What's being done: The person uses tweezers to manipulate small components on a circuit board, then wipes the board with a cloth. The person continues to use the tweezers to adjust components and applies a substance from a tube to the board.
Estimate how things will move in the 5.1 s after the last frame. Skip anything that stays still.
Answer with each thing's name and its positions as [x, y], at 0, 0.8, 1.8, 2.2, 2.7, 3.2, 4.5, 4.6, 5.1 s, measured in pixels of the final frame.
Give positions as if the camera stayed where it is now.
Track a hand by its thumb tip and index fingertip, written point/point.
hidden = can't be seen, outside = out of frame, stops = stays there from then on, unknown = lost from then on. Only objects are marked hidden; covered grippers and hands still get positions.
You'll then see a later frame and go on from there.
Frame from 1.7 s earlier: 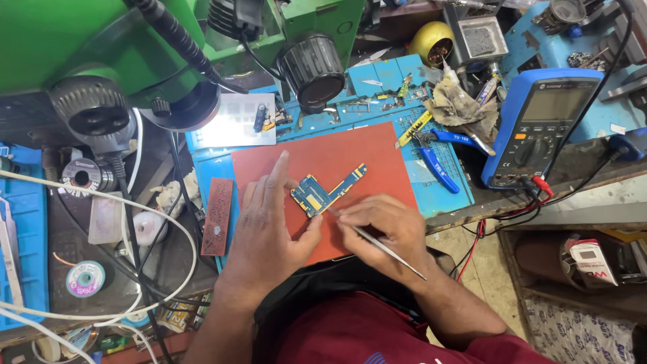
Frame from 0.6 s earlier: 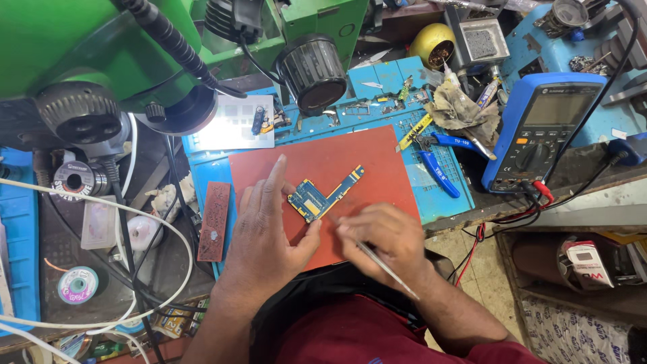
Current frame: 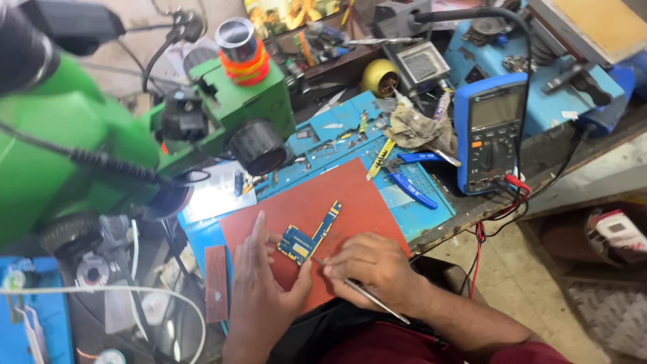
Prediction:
metal tweezers: [362, 291] [413, 278] [406, 308] [399, 307] [390, 318] [404, 311] [386, 308] [383, 312] [387, 300]
blue L-shaped circuit board: [304, 242] [338, 238] [329, 259] [323, 263] [316, 267] [318, 269] [311, 265] stops
left hand: [305, 265]/[260, 212] [338, 264]/[289, 207] [331, 285]/[279, 225] [324, 291]/[272, 229] [319, 295]/[266, 234] [322, 296]/[269, 235] [316, 292]/[264, 230] stops
right hand: [333, 270]/[335, 264] [374, 265]/[378, 261] [363, 287]/[368, 279] [357, 292]/[359, 282] [351, 300]/[349, 289] [360, 294]/[359, 280] [340, 292]/[341, 279] [339, 296]/[338, 284] [344, 290]/[343, 276]

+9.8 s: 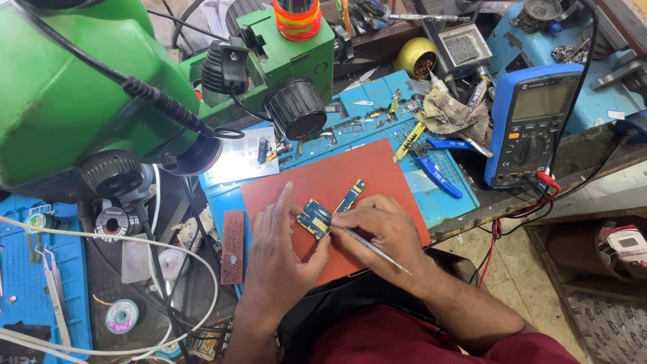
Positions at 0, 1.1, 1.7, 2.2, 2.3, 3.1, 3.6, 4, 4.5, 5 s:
metal tweezers: [370, 246] [366, 245] [377, 249] [390, 203] [372, 204] [381, 211] stops
stained beige cloth: [454, 113] [454, 113] [454, 113] [454, 113] [454, 113] [456, 192] outside outside stops
blue L-shaped circuit board: [322, 216] [319, 219] [323, 222] [316, 233] [317, 238] [324, 273] stops
left hand: [326, 240]/[289, 183] [321, 245]/[284, 187] [322, 244]/[286, 187] [316, 255]/[282, 202] [315, 259]/[283, 205] [335, 293]/[303, 237] outside/[373, 351] outside outside outside
right hand: [335, 236]/[335, 221] [329, 242]/[327, 226] [342, 242]/[343, 226] [394, 232]/[397, 225] [388, 235]/[392, 224] [467, 206]/[459, 199] [395, 339]/[392, 335] outside/[372, 360] outside outside

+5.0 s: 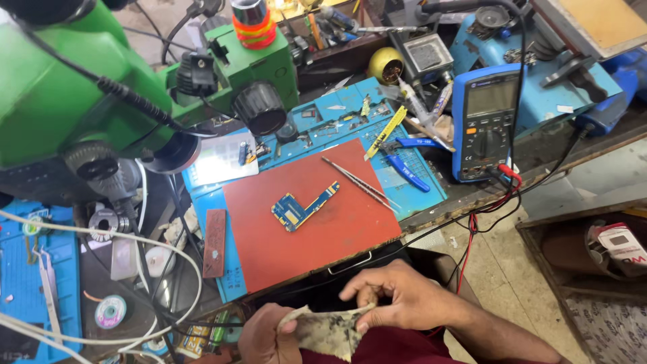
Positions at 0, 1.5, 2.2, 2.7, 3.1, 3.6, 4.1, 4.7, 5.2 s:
stained beige cloth: [329, 330] [356, 303] [355, 275] [272, 209] [241, 197] [242, 198] [241, 203] [233, 208] [229, 199]
blue L-shaped circuit board: [297, 211] [297, 211] [297, 211] [264, 213] [244, 207] [237, 207] [240, 202] [238, 199] [225, 206]
left hand: [295, 314]/[297, 313] [342, 307]/[334, 298] [330, 289]/[317, 282] [272, 233]/[223, 180] [252, 225]/[207, 173] [246, 224]/[198, 173] [247, 223]/[197, 172] [242, 220]/[186, 168] [238, 224]/[178, 171]
right hand: [361, 325]/[348, 302] [367, 283]/[340, 286] [348, 280]/[355, 278] [285, 224]/[273, 212] [259, 211]/[242, 195] [263, 215]/[253, 206] [259, 221]/[246, 206] [254, 223]/[235, 208] [245, 209]/[234, 196]

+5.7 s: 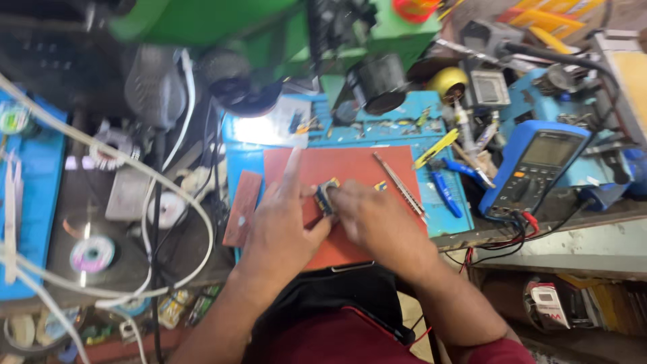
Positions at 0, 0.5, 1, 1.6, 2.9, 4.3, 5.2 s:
stained beige cloth: [330, 192] [332, 202] [337, 200] [340, 205] [354, 201] [500, 191] [500, 191]
blue L-shaped circuit board: [327, 197] [343, 194] [347, 198] [349, 194] [352, 204] [371, 217] [371, 217]
left hand: [331, 219]/[294, 144] [339, 225]/[305, 152] [349, 226]/[311, 153] [349, 227]/[311, 152] [356, 228]/[321, 158] outside outside
right hand: [341, 213]/[328, 195] [355, 225]/[340, 205] [361, 227]/[356, 207] [365, 229]/[363, 219] [377, 226]/[370, 211] [492, 231]/[501, 227] [490, 233]/[498, 231]

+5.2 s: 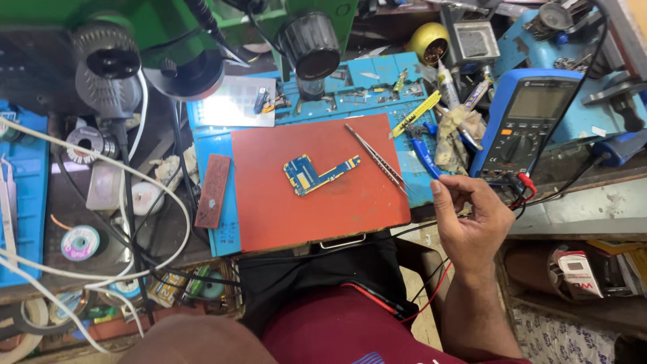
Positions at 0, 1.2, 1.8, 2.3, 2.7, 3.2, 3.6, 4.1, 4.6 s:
metal tweezers: [376, 159] [376, 159] [376, 159] [376, 159] [378, 161] [387, 236] [381, 278] [383, 297] [391, 294]
left hand: [473, 353]/[478, 357] [508, 358]/outside [500, 266]/[517, 283] [454, 216]/[477, 192] [320, 199]/[301, 168] [322, 250]/[306, 212] [321, 275]/[318, 271] [302, 291]/[313, 282] [317, 283]/[313, 284]
right hand: [437, 181]/[446, 178] [440, 188]/[448, 185] [444, 204]/[454, 195] [440, 215]/[446, 208] [394, 177]/[402, 169] [374, 235]/[379, 231] [348, 283]/[355, 274] [368, 307]/[365, 303] [377, 303]/[373, 297]

